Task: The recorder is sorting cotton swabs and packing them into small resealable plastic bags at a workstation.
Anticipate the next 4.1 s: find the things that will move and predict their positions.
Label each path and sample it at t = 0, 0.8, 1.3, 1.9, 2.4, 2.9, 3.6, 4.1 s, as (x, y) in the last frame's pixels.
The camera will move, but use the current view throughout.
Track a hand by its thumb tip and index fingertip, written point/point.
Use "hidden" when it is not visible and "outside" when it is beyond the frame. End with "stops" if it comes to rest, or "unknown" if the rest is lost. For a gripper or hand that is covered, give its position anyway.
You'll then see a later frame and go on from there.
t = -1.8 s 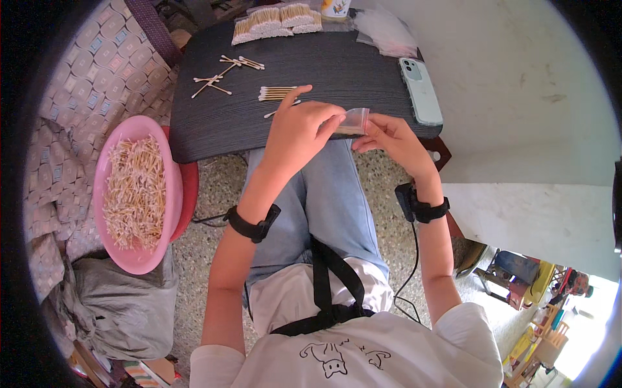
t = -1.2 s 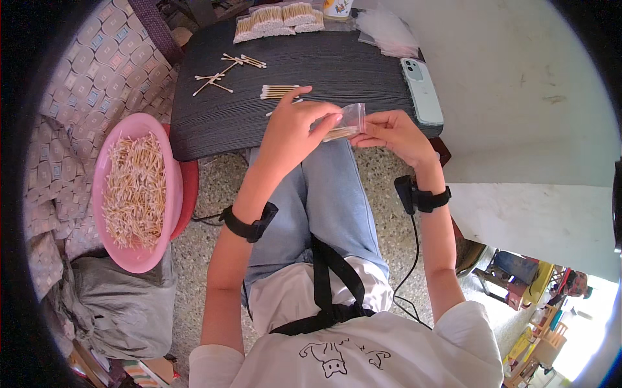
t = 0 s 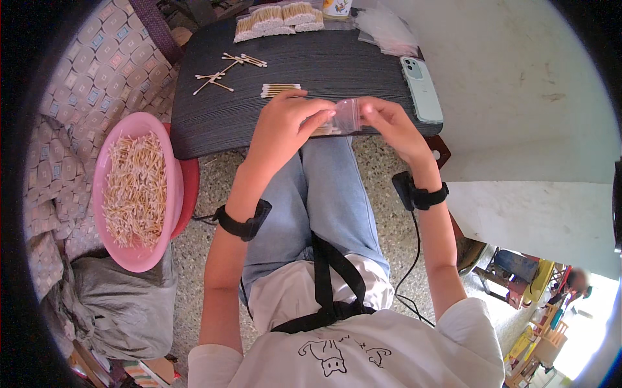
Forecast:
small clear zip bag with cotton swabs: (339, 117) (342, 108) (343, 112) (345, 109) (350, 108) (348, 116) (351, 120) (354, 119)
left hand: (333, 115)/(330, 108) (327, 123)/(328, 118) (327, 122)/(329, 116) (318, 118)/(322, 114) (320, 114)/(324, 111) (322, 110)/(325, 106) (328, 113)/(330, 110) (329, 112)/(331, 106)
right hand: (352, 117)/(342, 111) (367, 106)/(359, 96) (354, 119)/(349, 113) (366, 104)/(368, 105) (364, 119)/(364, 115) (368, 119)/(366, 110) (356, 127)/(358, 123) (351, 128)/(355, 121)

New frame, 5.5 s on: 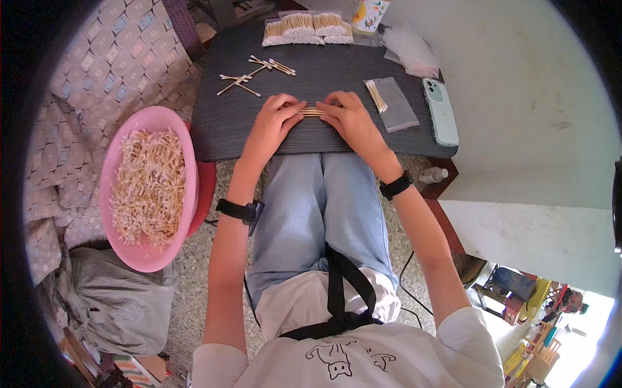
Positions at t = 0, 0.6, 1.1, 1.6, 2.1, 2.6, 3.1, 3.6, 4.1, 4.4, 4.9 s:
small bundle of cotton swabs: (311, 112) (310, 113) (311, 115) (311, 115) (316, 125) (329, 153) (339, 154) (338, 161) (346, 166) (355, 170) (414, 143)
left hand: (303, 118)/(306, 102) (300, 119)/(302, 107) (299, 119)/(301, 109) (298, 116)/(299, 107) (304, 127)/(307, 119) (321, 150)/(330, 142) (323, 150)/(329, 141) (317, 141)/(339, 147) (320, 150)/(339, 153) (333, 156)/(348, 160) (390, 141)/(387, 125)
right hand: (324, 117)/(318, 103) (322, 117)/(321, 110) (324, 117)/(322, 111) (327, 119)/(324, 114) (335, 131)/(331, 121) (355, 152)/(339, 138) (355, 145)/(343, 137) (356, 155)/(350, 146) (359, 158)/(353, 149) (367, 167)/(364, 157) (421, 150)/(421, 148)

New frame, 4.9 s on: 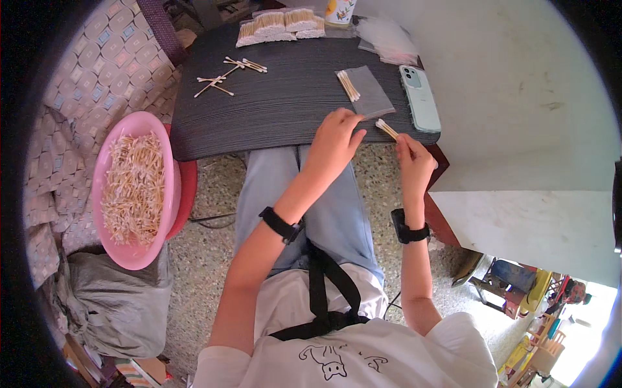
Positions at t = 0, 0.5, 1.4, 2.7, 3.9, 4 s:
small clear zip bag with cotton swabs: (365, 92) (365, 94) (357, 106) (353, 106) stops
small bundle of cotton swabs: (389, 131) (385, 127) (373, 124) (363, 118) hidden hidden
right hand: (400, 139)/(400, 136) (395, 136)/(396, 136) (384, 129)/(386, 128) (377, 132)/(378, 125) (378, 116)/(380, 114) (379, 117)/(381, 114)

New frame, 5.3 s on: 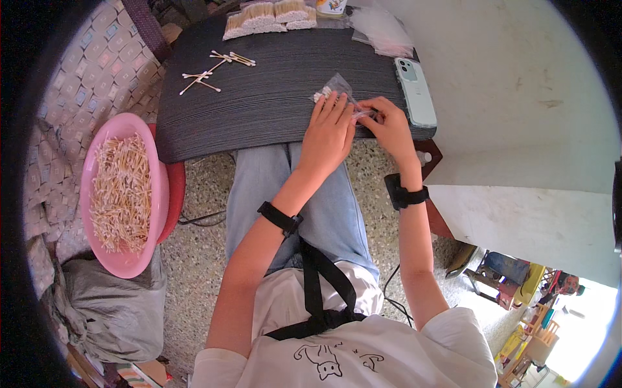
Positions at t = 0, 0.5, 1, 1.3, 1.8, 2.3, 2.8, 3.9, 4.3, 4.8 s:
small clear zip bag with cotton swabs: (343, 98) (343, 99) (354, 108) (354, 116) (343, 114) (328, 113) (329, 123) (333, 121) (355, 92) (336, 89)
left hand: (352, 121)/(351, 104) (353, 120)/(351, 104) (351, 117)/(349, 99) (338, 103)/(328, 82) (324, 106)/(320, 102) (302, 105)/(301, 104) (309, 111)/(312, 111) (305, 111)/(305, 117) (268, 101)/(272, 97) (248, 105)/(250, 102)
right hand: (359, 118)/(360, 104) (356, 116)/(357, 104) (378, 107)/(373, 100) (372, 106)/(365, 101) (349, 117)/(345, 111) (356, 111)/(341, 108) (349, 122)/(329, 121) (338, 122)/(338, 122) (368, 93)/(378, 84) (389, 377)/(376, 387)

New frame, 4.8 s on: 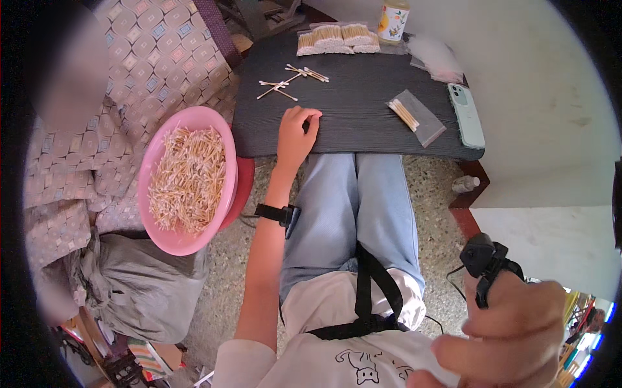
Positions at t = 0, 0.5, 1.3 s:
right hand: (439, 345)/(429, 352) (339, 190)/(314, 183) (273, 100)/(266, 77)

